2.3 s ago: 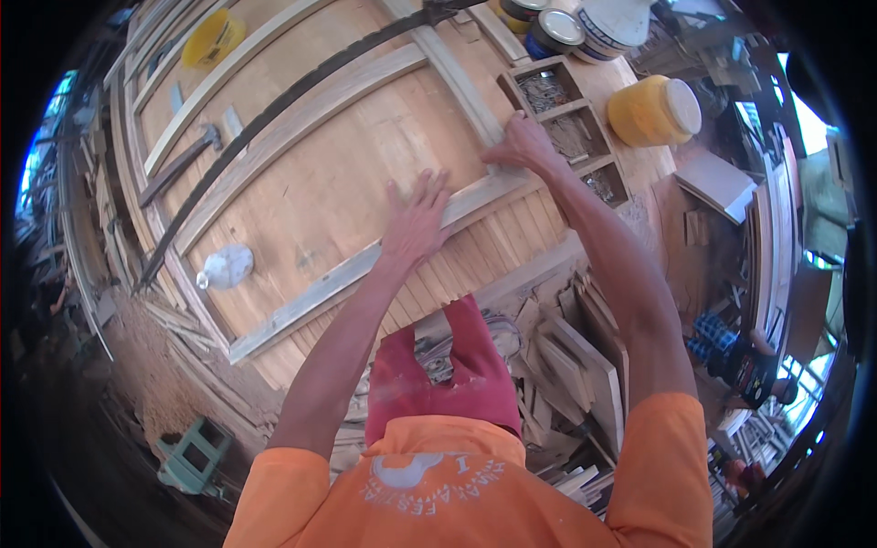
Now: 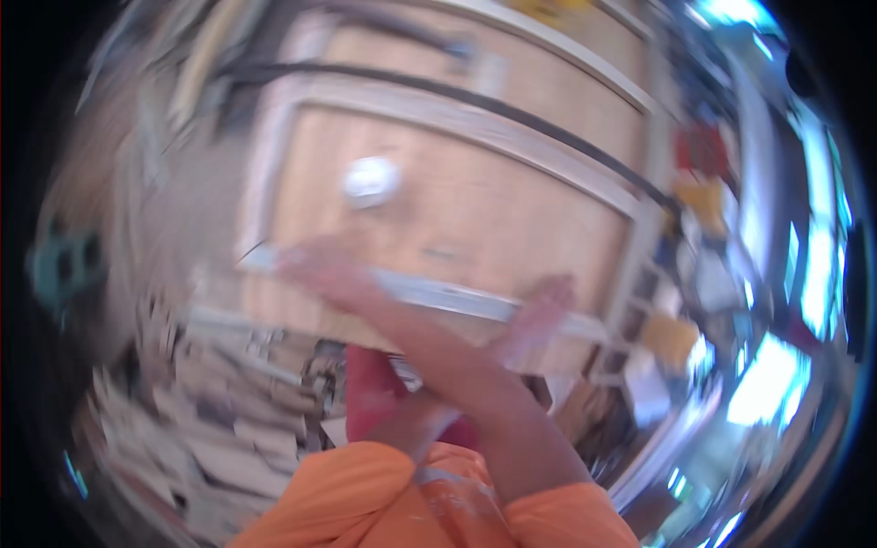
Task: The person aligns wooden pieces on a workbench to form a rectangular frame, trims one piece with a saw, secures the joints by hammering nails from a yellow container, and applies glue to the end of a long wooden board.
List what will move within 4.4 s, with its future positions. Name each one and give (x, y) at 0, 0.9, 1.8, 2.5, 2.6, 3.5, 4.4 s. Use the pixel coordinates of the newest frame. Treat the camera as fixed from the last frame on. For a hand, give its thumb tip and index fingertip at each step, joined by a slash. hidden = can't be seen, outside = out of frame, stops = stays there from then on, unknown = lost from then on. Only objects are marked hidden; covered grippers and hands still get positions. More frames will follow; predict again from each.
pale wooden strip with mitred ends: (428, 295) (477, 302) stops
left hand: (561, 319)/(572, 288) (455, 347)/(463, 324) (527, 10)/(524, 6) outside outside outside (458, 208)/(456, 207)
right hand: (309, 282)/(282, 261) (416, 206)/(402, 213) (594, 231)/(595, 225) (526, 196)/(525, 197) (525, 197)/(524, 198) (524, 199)/(522, 197) (431, 32)/(432, 23)

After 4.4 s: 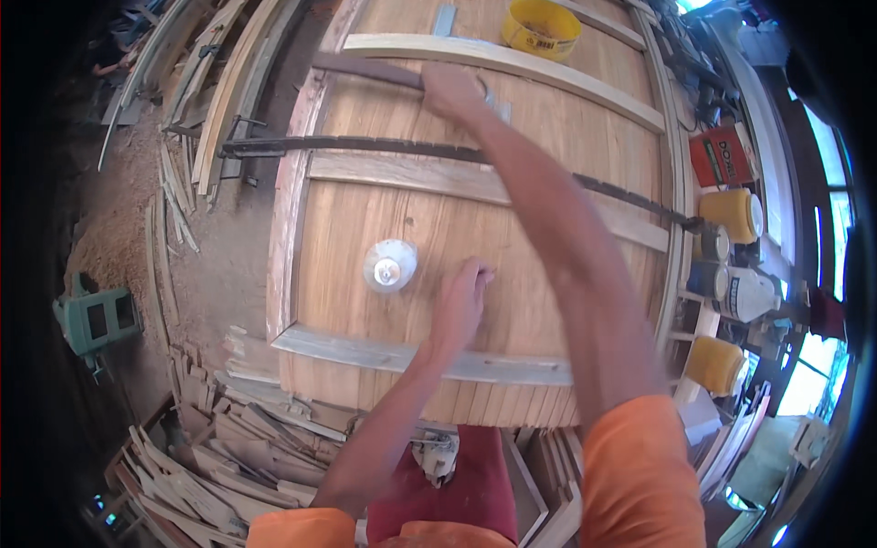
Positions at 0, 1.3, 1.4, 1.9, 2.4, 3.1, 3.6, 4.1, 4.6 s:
pale wooden strip with mitred ends: (452, 366) (452, 366) (452, 366) (510, 344) (507, 367) (496, 355) (534, 368) stops
claw hammer with wooden handle: (411, 81) (531, 535) (509, 538) (488, 525) (502, 532) (509, 520) (516, 519) (608, 459) (640, 415)
left hand: (486, 274)/(484, 273) (595, 356)/(594, 356) (597, 352)/(595, 349) (539, 364)/(552, 359) (514, 367)/(522, 365) (508, 311)/(513, 310) (633, 318)/(635, 311) (631, 296)/(633, 293) (631, 298)/(635, 296)
right hand: (431, 88)/(431, 77) (519, 530)/(529, 521) (502, 533)/(517, 527) (487, 521)/(499, 503) (499, 528)/(515, 507) (499, 520)/(510, 501) (508, 519)/(516, 500) (592, 460)/(614, 442) (632, 397)/(645, 386)

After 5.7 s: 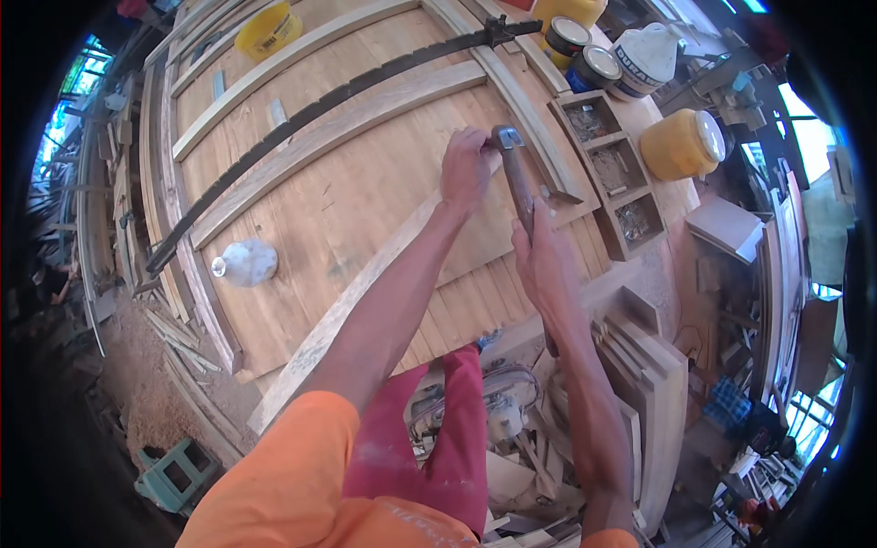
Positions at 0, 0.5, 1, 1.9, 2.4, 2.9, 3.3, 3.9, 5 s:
pale wooden strip with mitred ends: (373, 271) (469, 177) (458, 185) (454, 187) (451, 187) (451, 187) (451, 188) (323, 297) (242, 349)
claw hammer with wooden handle: (529, 226) (540, 229) (543, 220) (544, 218) (546, 216) (538, 213) (544, 219) (502, 251) (425, 247)
left hand: (496, 145)/(496, 143) (469, 178)/(450, 140) (462, 210)/(441, 169) (461, 211)/(443, 170) (461, 212)/(444, 174) (461, 210)/(442, 172) (461, 212)/(443, 172) (450, 207)/(425, 167) (308, 417)/(310, 411)
right hand: (519, 224)/(535, 205) (529, 225)/(548, 209) (527, 215)/(545, 200) (536, 210)/(553, 196) (529, 215)/(546, 207) (522, 219)/(536, 205) (529, 221)/(543, 223) (492, 223)/(490, 234) (430, 262)/(427, 246)

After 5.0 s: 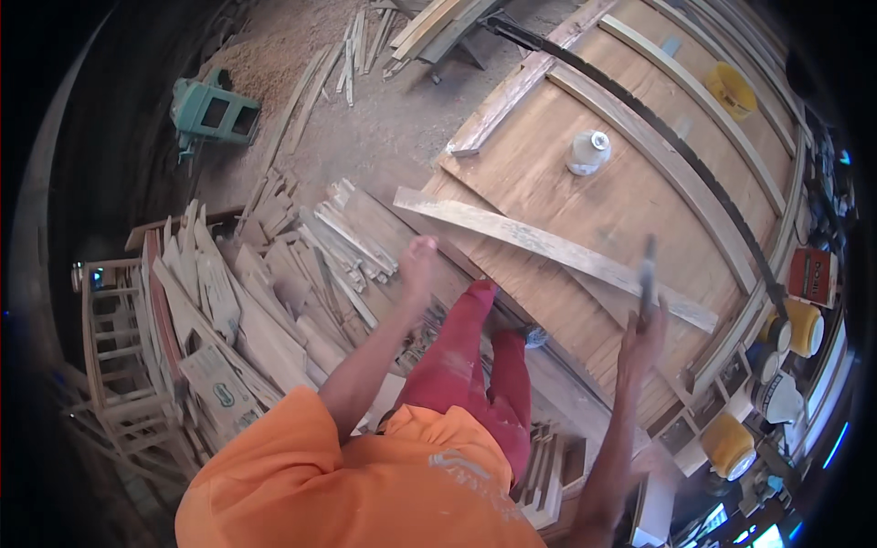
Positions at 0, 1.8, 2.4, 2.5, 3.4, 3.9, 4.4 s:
claw hammer with wooden handle: (645, 301) (657, 309) (602, 245) (594, 228) (558, 182) stops
left hand: (432, 238)/(435, 236) (510, 124)/(512, 118) (520, 115)/(519, 111) (522, 116)/(522, 112) (523, 117)/(523, 112) (525, 121)/(524, 115) (526, 124)/(525, 116)
right hand: (636, 309)/(646, 303) (647, 324)/(662, 321) (589, 257)/(596, 256) (580, 226)/(590, 226) (547, 169)/(561, 176) stops

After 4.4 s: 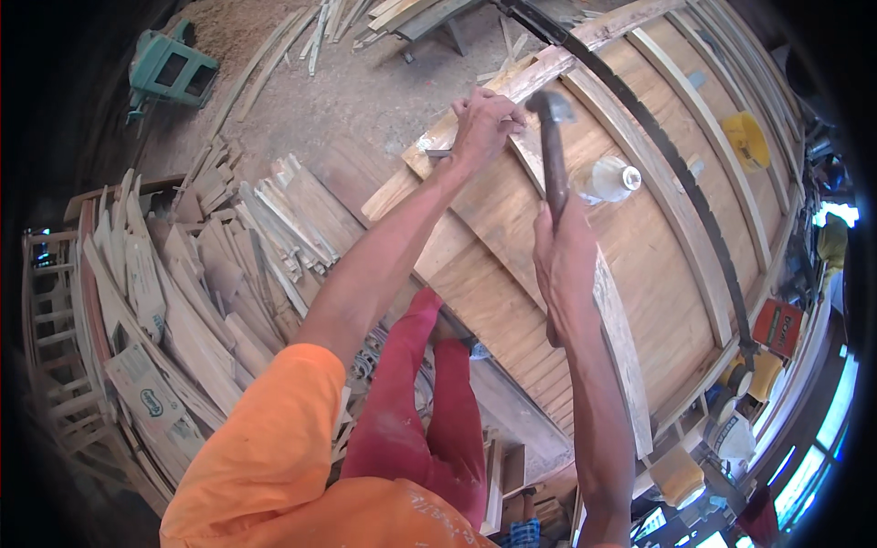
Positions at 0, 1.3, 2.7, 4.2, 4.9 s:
pale wooden strip with mitred ends: (600, 278) (613, 297) (599, 273) (602, 291) (589, 300)
claw hammer with wooden handle: (556, 208) (570, 207) (537, 219) (559, 202) (675, 302)
left hand: (521, 128)/(523, 118) (622, 291)/(619, 275) (629, 304)/(621, 283) (625, 307)/(614, 283) (608, 314)/(607, 275)
right hand: (547, 202)/(562, 206) (560, 206)/(576, 208) (530, 200)/(544, 207) (541, 198)/(555, 207) (668, 318)/(680, 315)

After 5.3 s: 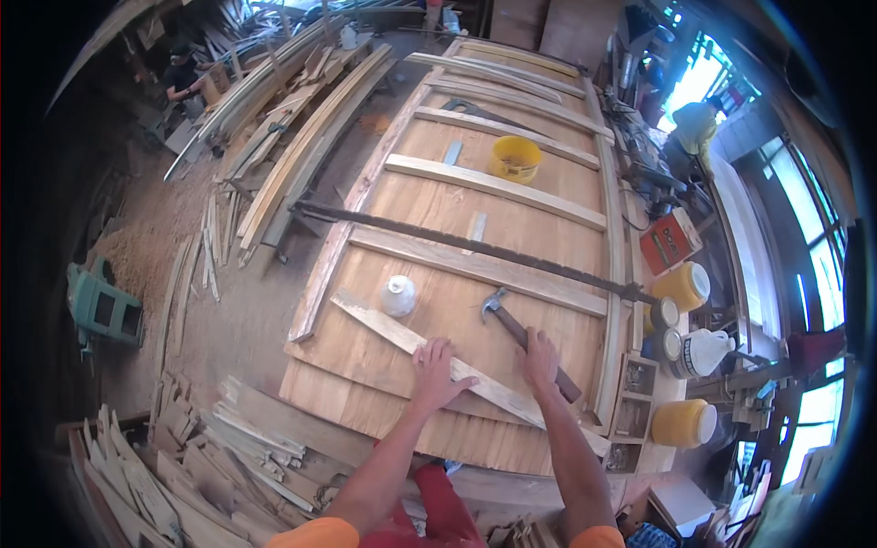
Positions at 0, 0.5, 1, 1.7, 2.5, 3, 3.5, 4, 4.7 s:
small white glue bottle: (397, 295) (397, 295) (397, 295) (397, 295) (397, 295) (422, 290) (441, 309) (424, 304) (424, 304)
left hand: (475, 378)/(455, 351) (471, 378)/(451, 352) (470, 377)/(452, 349) (470, 374)/(451, 344) (431, 341)/(408, 325) (442, 302)/(421, 275) (457, 323)/(445, 290) (391, 285)/(386, 265) (408, 192)/(395, 185)
right hand: (520, 346)/(528, 331) (501, 337)/(512, 318) (479, 450)/(485, 439) (474, 536)/(470, 537) (559, 513)/(554, 508) (570, 515)/(563, 506) (506, 498)/(485, 487) (505, 505)/(493, 501) (623, 249)/(619, 261)

